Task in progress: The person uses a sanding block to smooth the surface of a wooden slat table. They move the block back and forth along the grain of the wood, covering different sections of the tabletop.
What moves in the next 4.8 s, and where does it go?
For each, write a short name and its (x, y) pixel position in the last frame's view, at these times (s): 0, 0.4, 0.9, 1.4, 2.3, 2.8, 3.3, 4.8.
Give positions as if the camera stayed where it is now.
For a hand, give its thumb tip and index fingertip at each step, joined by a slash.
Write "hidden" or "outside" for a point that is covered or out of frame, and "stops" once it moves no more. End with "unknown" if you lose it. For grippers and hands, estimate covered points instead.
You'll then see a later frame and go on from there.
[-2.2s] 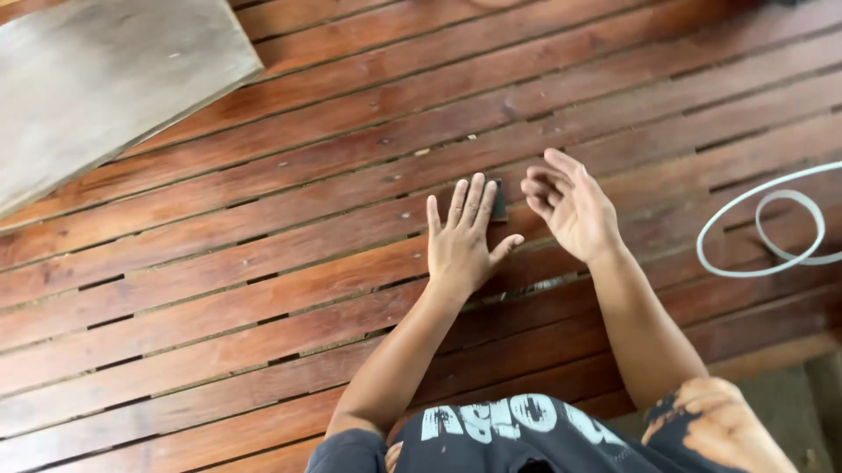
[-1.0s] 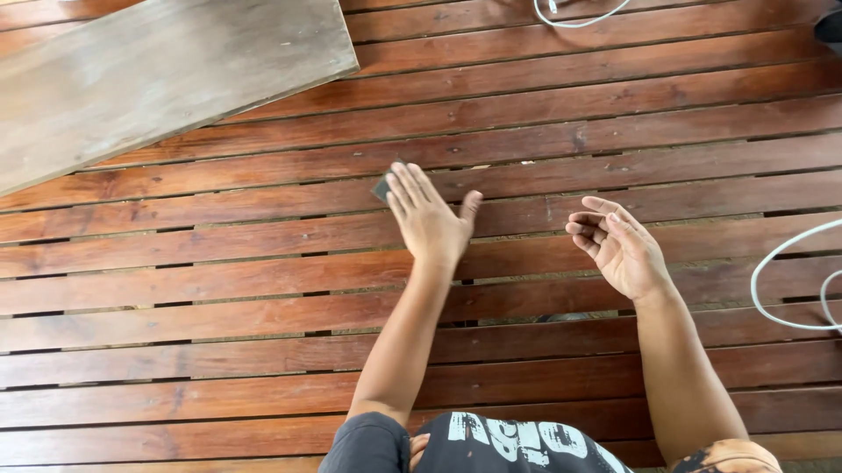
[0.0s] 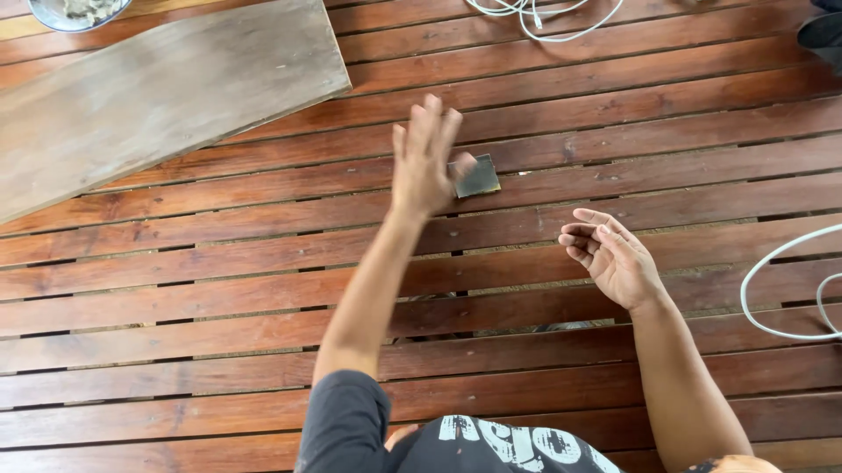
dark square sanding block: (475, 176) (475, 176) (475, 176) (475, 176) (475, 176) (475, 176) (465, 162) (565, 104)
long gray wooden board: (151, 102) (155, 101) (137, 141) (118, 158) (24, 266) (10, 313) outside outside
left hand: (473, 161)/(452, 113) (361, 102)/(353, 70) (333, 201)/(317, 186) (348, 149)/(331, 112) (174, 371)/(192, 346) (81, 438)/(18, 395) (507, 220)/(475, 162) (611, 148)/(586, 95)
right hand: (603, 230)/(579, 213) (607, 231)/(586, 215) (609, 237)/(583, 220) (605, 234)/(581, 220) (610, 237)/(584, 219) (598, 236)/(576, 218) (603, 238)/(577, 219) (575, 300)/(545, 291)

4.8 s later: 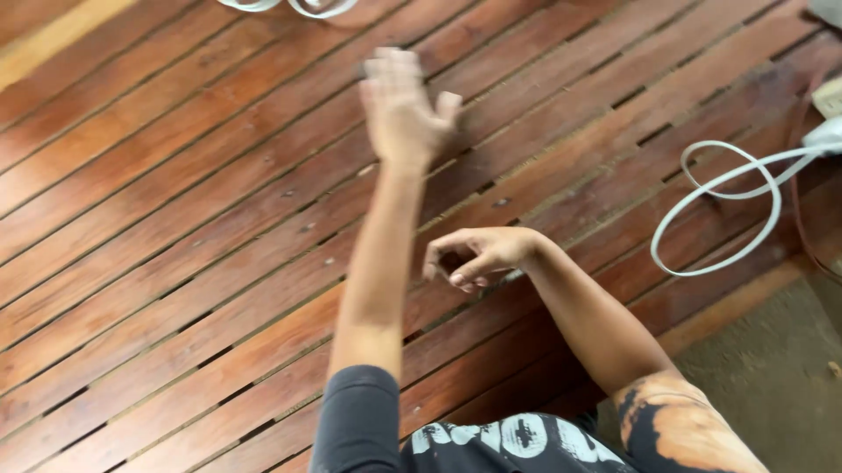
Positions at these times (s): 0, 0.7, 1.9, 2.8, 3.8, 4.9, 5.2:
dark square sanding block: (385, 71) (163, 217) (76, 238) (155, 192) (144, 188) (319, 87) (262, 203)
left hand: (447, 99)/(395, 56) (239, 198)/(156, 210) (139, 205)/(70, 225) (230, 183)/(156, 180) (215, 168)/(142, 176) (170, 288)/(116, 295) (172, 288)/(119, 294)
right hand: (452, 284)/(430, 281) (448, 252)/(416, 238) (454, 236)/(426, 230) (452, 235)/(423, 229) (445, 236)/(416, 230) (296, 146)/(300, 99) (265, 264)/(251, 208)

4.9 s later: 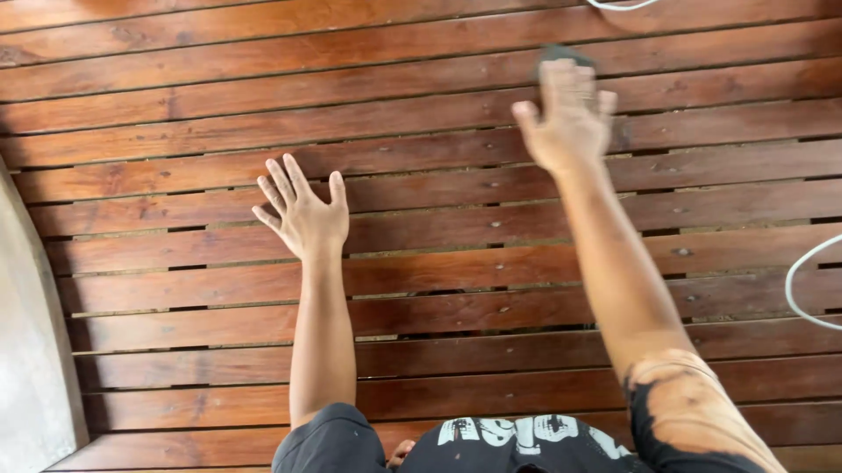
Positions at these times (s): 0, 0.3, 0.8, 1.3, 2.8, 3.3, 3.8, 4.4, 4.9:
dark square sanding block: (566, 67) (458, 145) (566, 138) (564, 164) (659, 179) (710, 180) (724, 165) (677, 158) (716, 177)
right hand: (518, 110)/(543, 69) (437, 199)/(453, 144) (505, 154)/(548, 112) (504, 201)/(538, 146) (578, 190)/(645, 160) (641, 180)/(701, 157) (657, 159)/(716, 143) (617, 157)/(665, 134) (651, 172)/(705, 151)

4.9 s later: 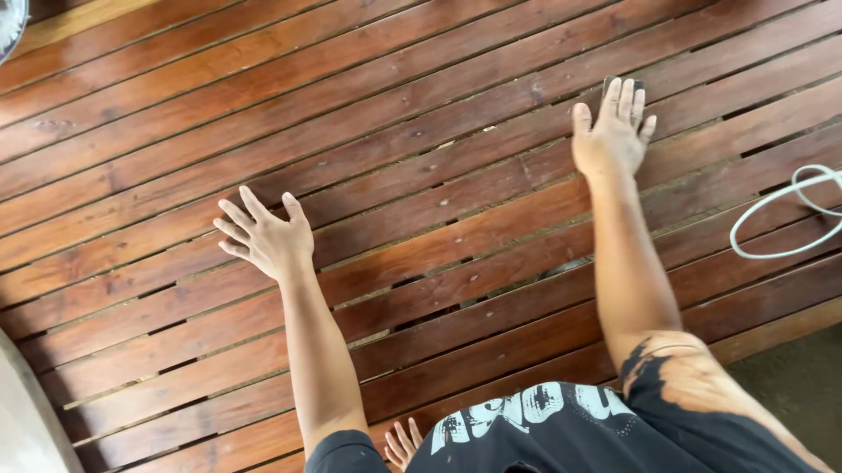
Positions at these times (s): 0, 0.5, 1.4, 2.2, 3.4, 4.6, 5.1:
dark square sanding block: (624, 97) (557, 104) (331, 178) (292, 194) (408, 139) (231, 251) (246, 251)
left hand: (285, 194)/(241, 187) (287, 193)/(241, 187) (399, 199)/(345, 165) (382, 189)/(304, 171) (449, 160)/(412, 116) (306, 228)/(226, 240) (328, 220)/(248, 226)
right hand: (566, 109)/(608, 78) (500, 123)/(539, 91) (556, 149)/(548, 123) (547, 152)/(533, 130) (546, 155)/(530, 133) stops

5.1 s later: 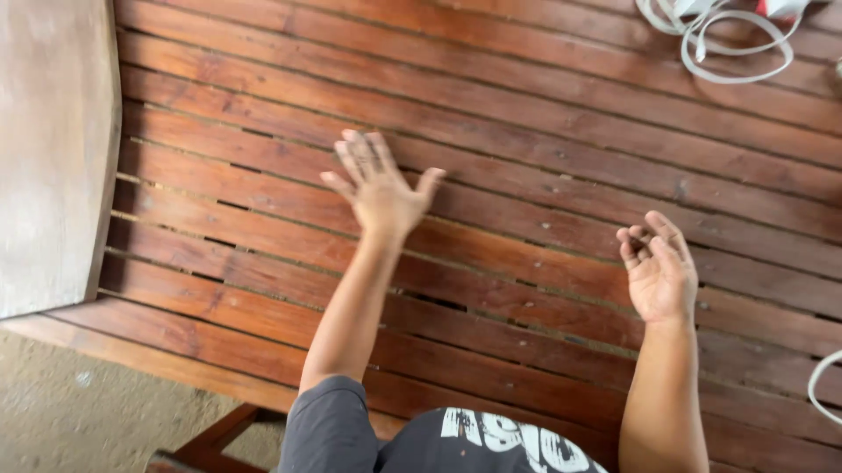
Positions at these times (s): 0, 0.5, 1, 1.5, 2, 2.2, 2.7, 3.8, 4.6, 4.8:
dark square sanding block: (364, 154) (362, 177) (462, 184) (437, 174) (487, 154) (594, 166) (504, 155) (467, 199) (405, 171) (374, 162)
left hand: (442, 174)/(375, 136) (425, 198)/(365, 156) (493, 236)/(475, 172) (481, 269)/(482, 216) (408, 209)/(434, 211) (442, 219)/(448, 222) (443, 229)/(443, 236) (502, 251)/(486, 196) (468, 210)/(411, 159) (455, 197)/(395, 153)
right hand: (654, 240)/(652, 217) (653, 240)/(651, 215) (654, 239)/(651, 215) (477, 204)/(478, 165) (460, 171)/(489, 135) (541, 175)/(587, 153) (461, 181)/(489, 141) (502, 239)/(498, 224) (592, 255)/(582, 232) (591, 255)/(579, 233)

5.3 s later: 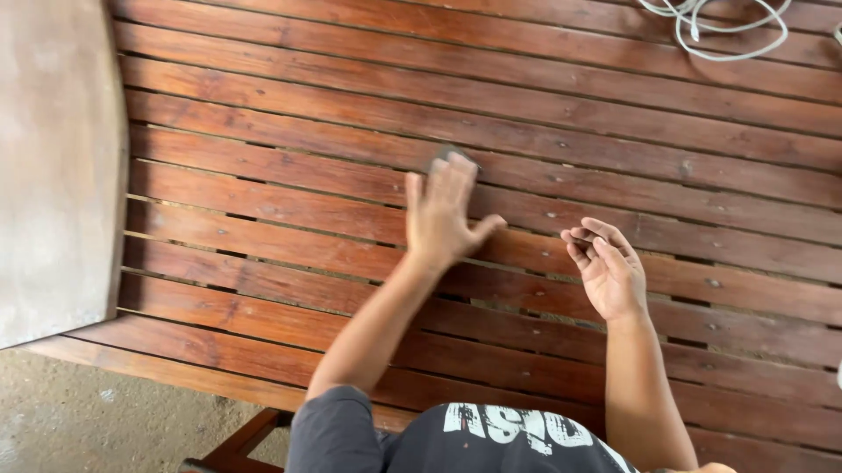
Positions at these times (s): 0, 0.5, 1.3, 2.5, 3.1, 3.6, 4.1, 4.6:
dark square sanding block: (454, 167) (405, 159) (362, 164) (375, 191) (476, 192) (572, 206) (635, 218) (567, 244)
left hand: (495, 215)/(454, 157) (464, 195)/(408, 149) (430, 182)/(387, 154) (431, 230)/(385, 185) (398, 192)/(381, 166) (393, 186)/(383, 174) (392, 188)/(386, 179) (392, 188)/(391, 178)
right hand: (598, 241)/(586, 221) (593, 241)/(581, 220) (598, 243)/(585, 223) (593, 239)/(580, 219) (460, 234)/(475, 191) (520, 238)/(561, 203) (578, 234)/(641, 207) (523, 276)/(560, 233)

